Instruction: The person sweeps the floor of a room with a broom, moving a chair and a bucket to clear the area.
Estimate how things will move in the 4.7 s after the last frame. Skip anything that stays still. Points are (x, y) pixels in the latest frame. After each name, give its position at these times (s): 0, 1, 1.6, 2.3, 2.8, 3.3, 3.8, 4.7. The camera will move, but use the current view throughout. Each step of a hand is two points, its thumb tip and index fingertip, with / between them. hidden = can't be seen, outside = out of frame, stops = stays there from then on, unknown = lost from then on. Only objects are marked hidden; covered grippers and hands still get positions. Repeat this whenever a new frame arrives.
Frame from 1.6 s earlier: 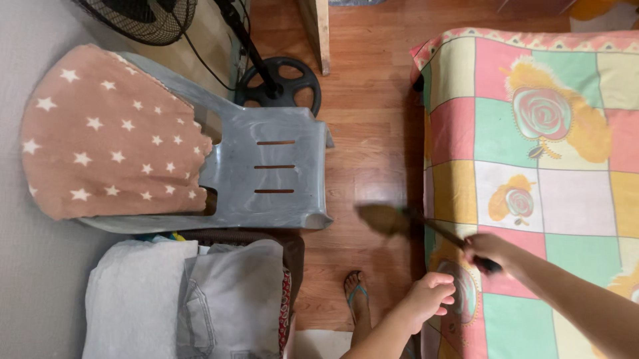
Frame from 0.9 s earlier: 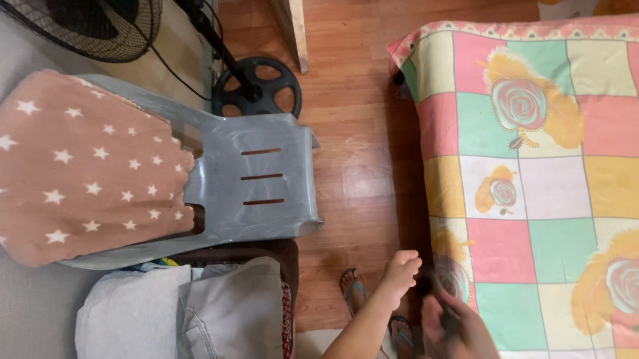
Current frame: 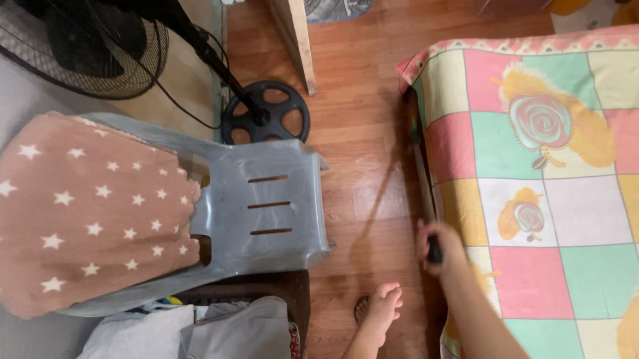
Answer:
grass broom with dark handle: (420, 165) (414, 179) (390, 73) (351, 212) (328, 198) (393, 181) (416, 221) (360, 116)
left hand: (399, 287)/(399, 284) (403, 250)/(407, 252) (403, 177)/(400, 180) (396, 201)/(403, 194) (367, 208)/(359, 206) (471, 213)/(459, 216) (477, 203)/(488, 218) (423, 134)/(404, 149)
right hand: (426, 228)/(421, 223) (426, 261)/(430, 269) (414, 151)/(413, 154) (414, 209)/(414, 206) (372, 213)/(377, 219) (473, 219)/(477, 226) (473, 223)/(475, 231) (400, 151)/(394, 145)

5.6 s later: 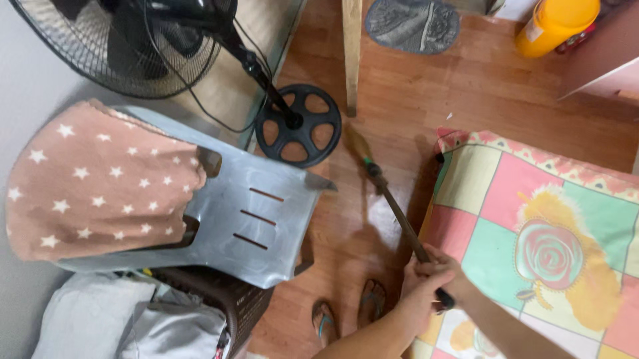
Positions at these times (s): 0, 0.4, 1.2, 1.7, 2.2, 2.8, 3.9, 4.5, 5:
grass broom with dark handle: (386, 193) (373, 178) (401, 170) (409, 94) (405, 164) (429, 123) (623, 96) (526, 106) (596, 92)
left hand: (449, 274)/(429, 261) (419, 191)/(409, 197) (428, 191)/(427, 203) (427, 183)/(429, 183) (447, 175)/(442, 191) (507, 144)/(496, 158) (592, 111)/(576, 128) (451, 92)/(442, 100) (467, 24)/(459, 34)
right hand: (423, 265)/(419, 244) (399, 205)/(401, 192) (419, 202)/(417, 200) (417, 188)/(426, 163) (425, 187)/(423, 184) (478, 162)/(470, 154) (578, 157)/(584, 157) (478, 124)/(476, 133) (536, 142)/(555, 147)

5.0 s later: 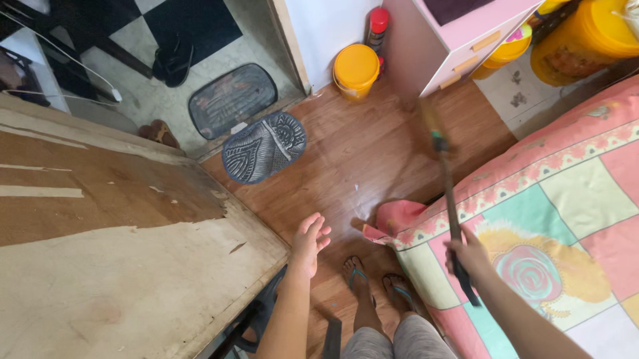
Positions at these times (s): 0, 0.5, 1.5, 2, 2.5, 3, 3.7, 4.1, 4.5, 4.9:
grass broom with dark handle: (444, 168) (373, 202) (429, 166) (517, 109) (511, 98) (538, 108) (556, 89) (552, 78) (547, 65) (524, 116)
left hand: (321, 220)/(320, 215) (328, 228)/(327, 224) (330, 206)/(332, 204) (335, 182)/(330, 182) (368, 167)/(362, 168) (528, 121)/(515, 99) (554, 118)/(535, 102) (547, 133)/(526, 119) (538, 110)/(531, 105) (522, 176)/(516, 186)
right hand: (447, 245)/(460, 225) (358, 235)/(362, 231) (423, 233)/(426, 219) (509, 115)/(509, 119) (499, 158)/(504, 148) (511, 118)/(514, 120) (520, 117)/(522, 121) (511, 132)/(519, 132) (507, 117)/(521, 108) (509, 179)/(519, 162)

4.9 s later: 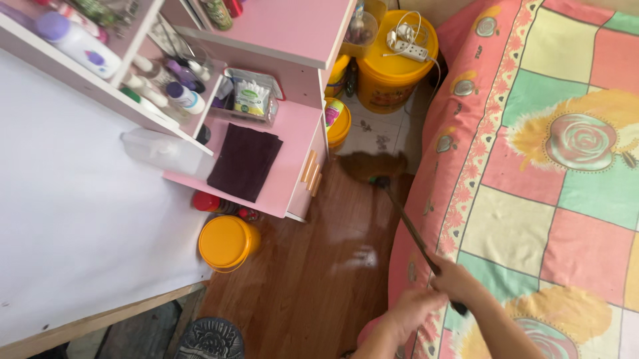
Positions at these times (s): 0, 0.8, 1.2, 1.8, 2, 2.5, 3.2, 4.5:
grass broom with dark handle: (393, 200) (366, 221) (363, 300) (377, 260) (343, 323) (375, 278) (330, 323) outside
left hand: (442, 294)/(445, 297) (390, 318)/(378, 306) outside outside/(391, 358) outside outside outside outside
right hand: (433, 279)/(426, 247) (381, 292)/(386, 262) outside (396, 333)/(399, 304) outside (428, 350)/(427, 328) outside outside

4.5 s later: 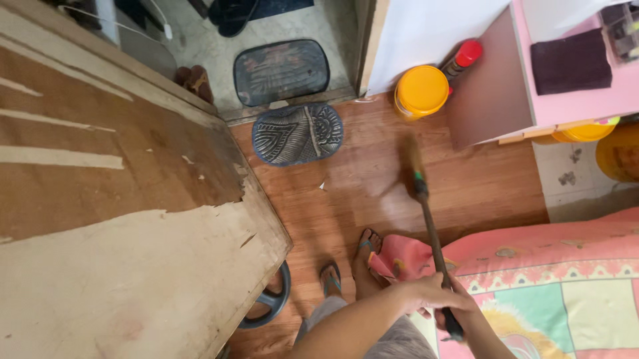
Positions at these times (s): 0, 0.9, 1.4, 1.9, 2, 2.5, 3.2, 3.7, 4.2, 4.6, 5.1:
grass broom with dark handle: (425, 207) (344, 257) outside (344, 323) (354, 297) outside outside outside outside outside outside
left hand: (470, 311)/(454, 299) outside/(401, 341) outside (392, 341)/(394, 340) (402, 345)/(398, 335) outside outside outside outside outside outside
right hand: (439, 293)/(438, 271) (390, 348)/(383, 357) outside outside outside/(384, 354) outside outside outside outside outside outside

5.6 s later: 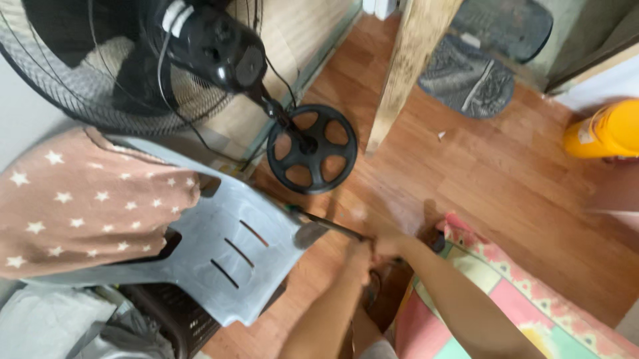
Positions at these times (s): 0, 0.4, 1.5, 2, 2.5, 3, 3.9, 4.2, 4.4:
grass broom with dark handle: (318, 219) (390, 206) (406, 188) (361, 137) (324, 67) (379, 48) outside (384, 22) (388, 39)
worn wooden door: (413, 60) (413, 60) outside outside outside stops
left hand: (375, 241)/(376, 243) (440, 259)/(442, 256) outside outside outside (421, 87)/(405, 94) (443, 45)/(423, 37) (422, 47)/(405, 39) (431, 60)/(407, 64)
right hand: (377, 259)/(369, 243) (431, 282)/(434, 253) (412, 246)/(412, 249) (407, 172)/(390, 174) (355, 109)/(357, 115) (408, 137)/(406, 144) (413, 98)/(408, 104) (396, 77)/(390, 84) (401, 109)/(393, 116)

